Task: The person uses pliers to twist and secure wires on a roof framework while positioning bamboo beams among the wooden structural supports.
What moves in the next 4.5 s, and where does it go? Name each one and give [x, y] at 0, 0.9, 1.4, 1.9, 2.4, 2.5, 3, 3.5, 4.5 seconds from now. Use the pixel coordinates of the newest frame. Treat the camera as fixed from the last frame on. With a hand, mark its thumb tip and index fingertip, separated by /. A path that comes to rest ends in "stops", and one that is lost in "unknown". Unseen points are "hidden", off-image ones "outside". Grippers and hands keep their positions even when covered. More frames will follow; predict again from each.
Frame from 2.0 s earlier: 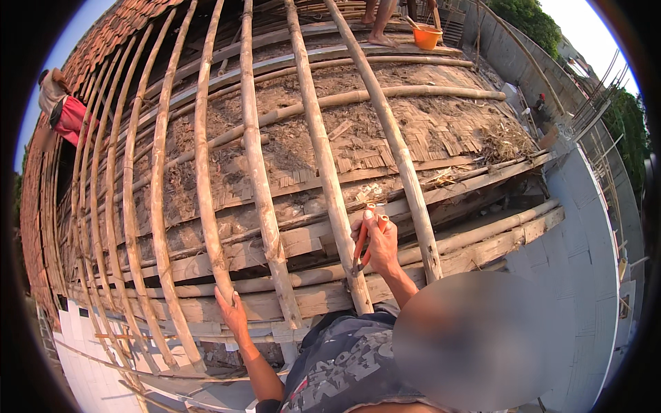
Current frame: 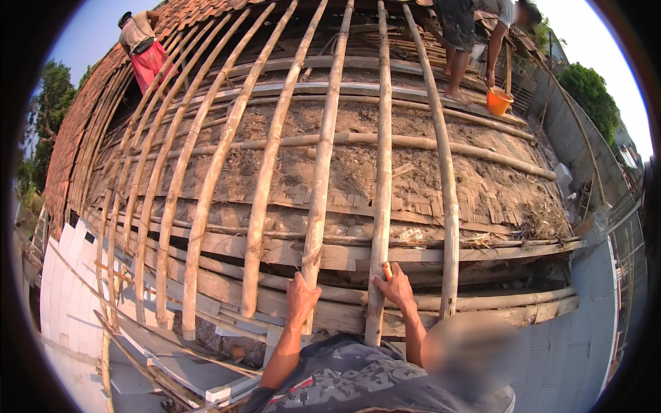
orange-handled pliers: [387, 272] [402, 290] [401, 293] [403, 299] [302, 228] [255, 221] [199, 221] [198, 228] [195, 231]
left hand: [320, 288]/[305, 279] [324, 287]/[307, 277] [319, 286]/[303, 273] [202, 315]/[184, 305] [203, 315]/[193, 307] stops
right hand: [375, 278]/[390, 270] [379, 275]/[389, 266] [382, 275]/[395, 268] [387, 279]/[400, 275] [312, 185]/[316, 193] [268, 182]/[266, 190] [201, 219]/[201, 210] [201, 227]/[205, 217] [195, 206]/[200, 213]

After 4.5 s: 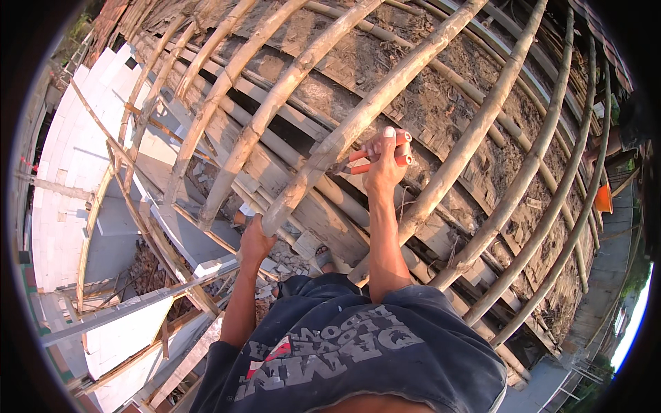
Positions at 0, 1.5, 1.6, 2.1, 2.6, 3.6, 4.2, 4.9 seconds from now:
orange-handled pliers: [364, 161] [341, 180] [359, 174] [422, 176] [456, 215] [450, 235] [390, 208] [334, 147]
left hand: [274, 234]/[263, 221] [278, 228]/[268, 215] [277, 224]/[271, 214] [283, 216]/[275, 207] [282, 218]/[275, 210] [275, 231]/[268, 220] [279, 236]/[267, 219] [283, 238]/[269, 221]
right hand: [388, 127]/[383, 138] [378, 138]/[357, 143] [404, 138]/[382, 136] [443, 129]/[429, 142] [420, 183]/[430, 183] [440, 180]/[447, 190] [402, 153]/[406, 158] [394, 95]/[375, 122]

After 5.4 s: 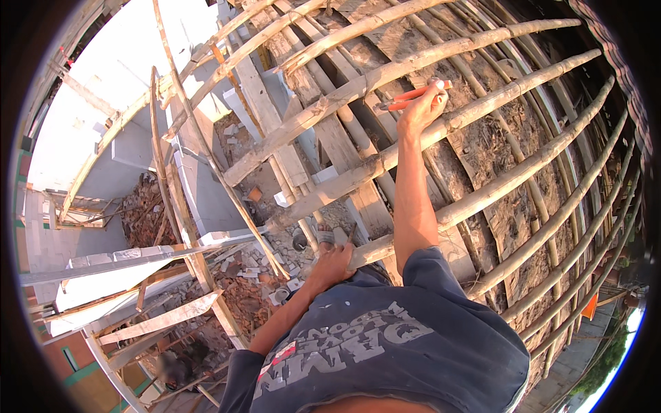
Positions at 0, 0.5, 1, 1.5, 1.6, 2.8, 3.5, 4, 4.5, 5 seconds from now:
orange-handled pliers: [407, 99] [385, 88] [375, 90] [379, 85] [379, 85] [389, 96] [381, 92] [382, 91] [374, 52] [367, 34]
left hand: [356, 271]/[349, 250] [352, 273]/[351, 255] [351, 275]/[351, 264] [354, 266]/[354, 257] stops
right hand: [444, 82]/[429, 84] [401, 69]/[404, 68] [397, 76]/[404, 78] [407, 52]/[406, 60] [405, 51]/[404, 61] [433, 82]/[423, 84] [416, 70]/[418, 79] [416, 70]/[419, 78] [393, 21]/[396, 35] outside/[390, 6]

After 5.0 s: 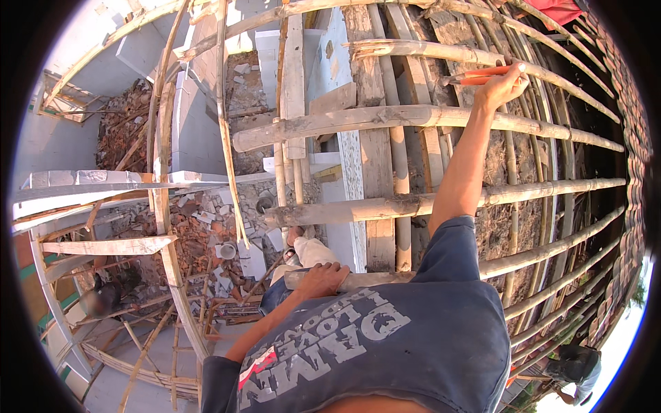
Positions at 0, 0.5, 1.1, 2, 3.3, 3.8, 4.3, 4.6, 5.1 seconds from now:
orange-handled pliers: [475, 77] [499, 127] [451, 255] [410, 279] [307, 275] [246, 228] [237, 149] [245, 113] [258, 71]
left hand: [343, 286]/[342, 274] [340, 284]/[342, 269] [340, 285]/[342, 267] [341, 292]/[344, 270] [313, 257]/[315, 254] [257, 236]/[258, 230] [242, 149]/[246, 138] [252, 111]/[253, 103] [252, 86]/[251, 68]
right hand: [524, 67]/[512, 69] [532, 121]/[537, 110] [499, 231]/[485, 224] [459, 250]/[444, 255] [331, 316]/[332, 293] [391, 248]/[405, 222] [439, 166]/[444, 141] [344, 59]/[344, 54] [302, 33]/[304, 35]

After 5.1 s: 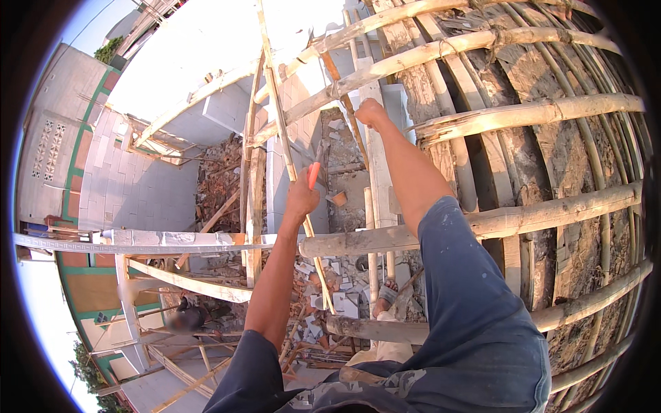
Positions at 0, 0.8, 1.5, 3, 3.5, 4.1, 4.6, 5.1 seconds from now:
orange-handled pliers: [315, 171] [326, 164] [311, 125] [311, 130] [326, 141] [315, 122] [314, 120] [312, 118]
short orange-brown bamboo stick: [346, 101] [339, 110] [344, 120] [343, 123] stops
left hand: [311, 190]/[308, 168] [331, 175]/[322, 164] [314, 139]/[309, 122] [304, 139]/[300, 137] [330, 149]/[326, 149] [314, 130]/[300, 120] [318, 124]/[298, 116] [312, 121]/[296, 113]
right hand: [358, 113]/[362, 114] [337, 98]/[341, 89] [337, 96]/[339, 93] [337, 101]/[341, 97] [334, 101]/[339, 97] [335, 101]/[340, 96] [334, 96]/[339, 96] [334, 94]/[338, 96]

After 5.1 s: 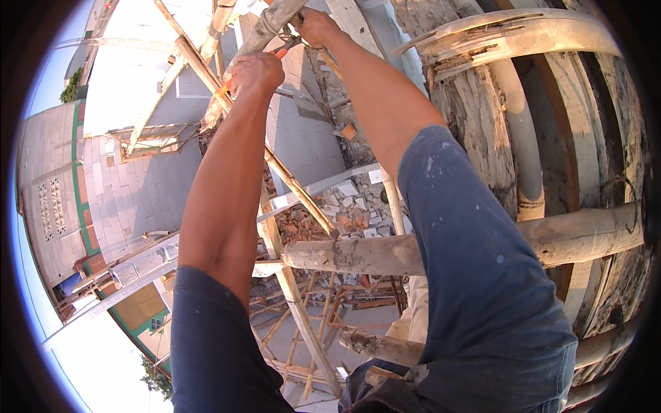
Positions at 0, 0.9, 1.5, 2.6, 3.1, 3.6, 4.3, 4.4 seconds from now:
orange-handled pliers: [274, 58] [278, 70] [262, 218] [330, 234] [338, 232] [340, 232] [332, 230] [331, 228]
short orange-brown bamboo stick: [323, 54] [325, 50] [326, 53] [341, 93] [338, 101] [330, 105] [299, 120] [292, 120]
left hand: [275, 63]/[251, 59] [270, 86]/[266, 83] [288, 228]/[280, 232] [342, 249]/[319, 237] [349, 252]/[321, 241] [352, 251]/[321, 242] [347, 245]/[321, 244] [346, 245]/[321, 244]
right hand: [292, 19]/[302, 19] [305, 25]/[306, 18] [313, 32]/[314, 23] [326, 87]/[334, 81] [323, 97]/[331, 93] [311, 92]/[321, 91] [279, 107]/[290, 103] [272, 109]/[283, 105]

